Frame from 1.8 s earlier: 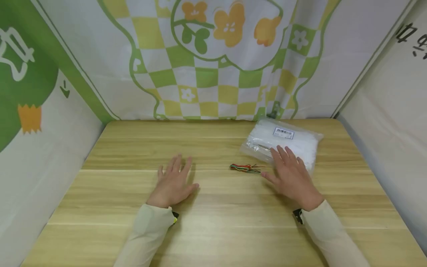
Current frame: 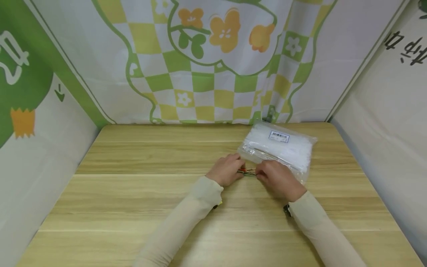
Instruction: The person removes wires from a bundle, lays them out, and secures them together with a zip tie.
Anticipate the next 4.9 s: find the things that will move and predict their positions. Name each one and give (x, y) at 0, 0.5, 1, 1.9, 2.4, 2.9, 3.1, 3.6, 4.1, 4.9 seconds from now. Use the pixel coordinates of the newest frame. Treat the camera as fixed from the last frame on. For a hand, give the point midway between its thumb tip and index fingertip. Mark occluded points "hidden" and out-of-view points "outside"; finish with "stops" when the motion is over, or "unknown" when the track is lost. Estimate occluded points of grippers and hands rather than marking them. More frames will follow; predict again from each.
bundle of multicolored wires: (246, 171) (247, 170) (245, 167) (240, 172) (237, 174) (223, 175) (222, 175) (216, 174) (203, 175) (191, 173)
left hand: (237, 172) (235, 169) (231, 171) (233, 175) (228, 177) (213, 180) (213, 179) (208, 179) (195, 179) (181, 179)
right hand: (251, 175) (248, 172) (245, 169) (236, 172) (240, 172) (241, 173) (238, 174) (248, 167) (260, 164) (263, 165)

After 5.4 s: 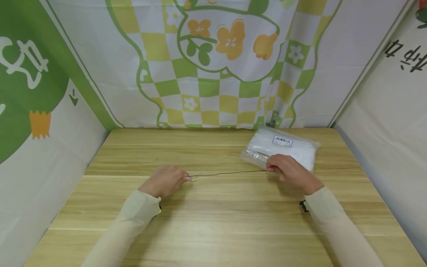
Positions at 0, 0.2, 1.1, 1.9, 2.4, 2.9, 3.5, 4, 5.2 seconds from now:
bundle of multicolored wires: (191, 177) (183, 179) (176, 182) (169, 180) (173, 179) (183, 176) (205, 174) (216, 175) (221, 174)
black wire: (230, 173) (228, 173) (220, 176) (218, 167) stops
left hand: (183, 180) (177, 182) (170, 185) (163, 185) (166, 182) (175, 180) (196, 180) (207, 179) (213, 179)
right hand: (262, 168) (264, 168) (257, 173) (252, 177) (250, 177) (243, 176) (231, 177) (220, 177) (223, 174)

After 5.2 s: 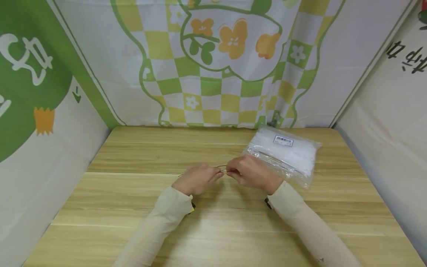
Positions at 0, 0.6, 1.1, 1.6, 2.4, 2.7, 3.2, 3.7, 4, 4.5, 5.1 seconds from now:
bundle of multicolored wires: (222, 173) (220, 175) (217, 174) (214, 175) (211, 167) (213, 166) (212, 177) (210, 175) (210, 177) (198, 176) (191, 176)
left hand: (214, 177) (211, 180) (210, 177) (205, 177) (203, 172) (203, 171) (203, 180) (202, 178) (201, 180) (190, 179) (181, 180)
right hand: (224, 172) (230, 171) (239, 168) (241, 169) (235, 179) (233, 185) (244, 176) (247, 171) (249, 169) unknown

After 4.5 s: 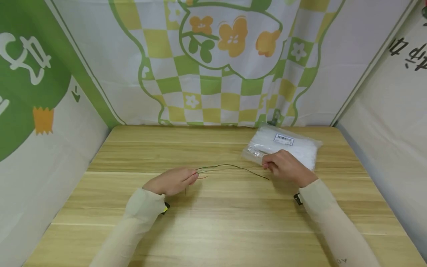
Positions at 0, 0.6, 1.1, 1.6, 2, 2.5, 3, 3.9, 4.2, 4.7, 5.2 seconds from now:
bundle of multicolored wires: (198, 176) (191, 175) (184, 175) (181, 174) (183, 177) (178, 176) (168, 175) (184, 176) (192, 175) (203, 176) (212, 177)
brown wire: (230, 169) (229, 169) (226, 170) (225, 169) (226, 172) (222, 171) (218, 160) (225, 161) stops
left hand: (190, 179) (181, 179) (175, 177) (172, 176) (175, 180) (170, 181) (160, 180) (177, 179) (184, 180) (195, 181) (204, 181)

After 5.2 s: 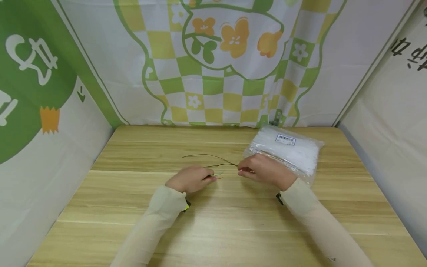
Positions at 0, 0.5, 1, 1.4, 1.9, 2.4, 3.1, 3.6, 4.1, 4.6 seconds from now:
bundle of multicolored wires: (214, 177) (223, 178) (224, 179) (213, 179) (201, 179) (195, 178) (192, 178) stops
left hand: (206, 180) (214, 181) (216, 182) (207, 179) (193, 183) (188, 183) (184, 183) (185, 181) (182, 183) (181, 183)
right hand: (233, 173) (224, 176) (232, 174) (245, 167) (265, 165) (270, 165) (274, 165) (270, 166) (270, 166) (275, 165)

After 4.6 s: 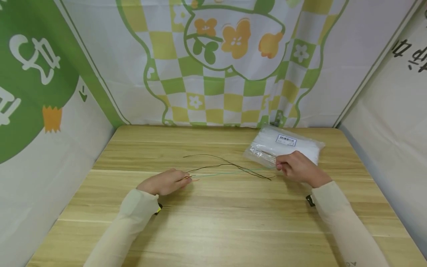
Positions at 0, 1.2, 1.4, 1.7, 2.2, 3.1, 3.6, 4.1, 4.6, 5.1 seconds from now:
bundle of multicolored wires: (189, 177) (187, 172) (183, 173) (179, 170) (179, 170) (176, 170) (173, 165) (182, 169) (194, 171) (207, 175)
green wire: (232, 173) (228, 187) (227, 173) (226, 174) (225, 171) (224, 171) (222, 178) stops
left hand: (181, 183) (186, 179) (180, 180) (179, 176) (176, 174) (174, 173) (173, 169) (181, 173) (192, 176) (205, 179)
right hand: (275, 165) (263, 171) (264, 170) (266, 170) (267, 168) (262, 171) (262, 171) (259, 168) (250, 168) (236, 173)

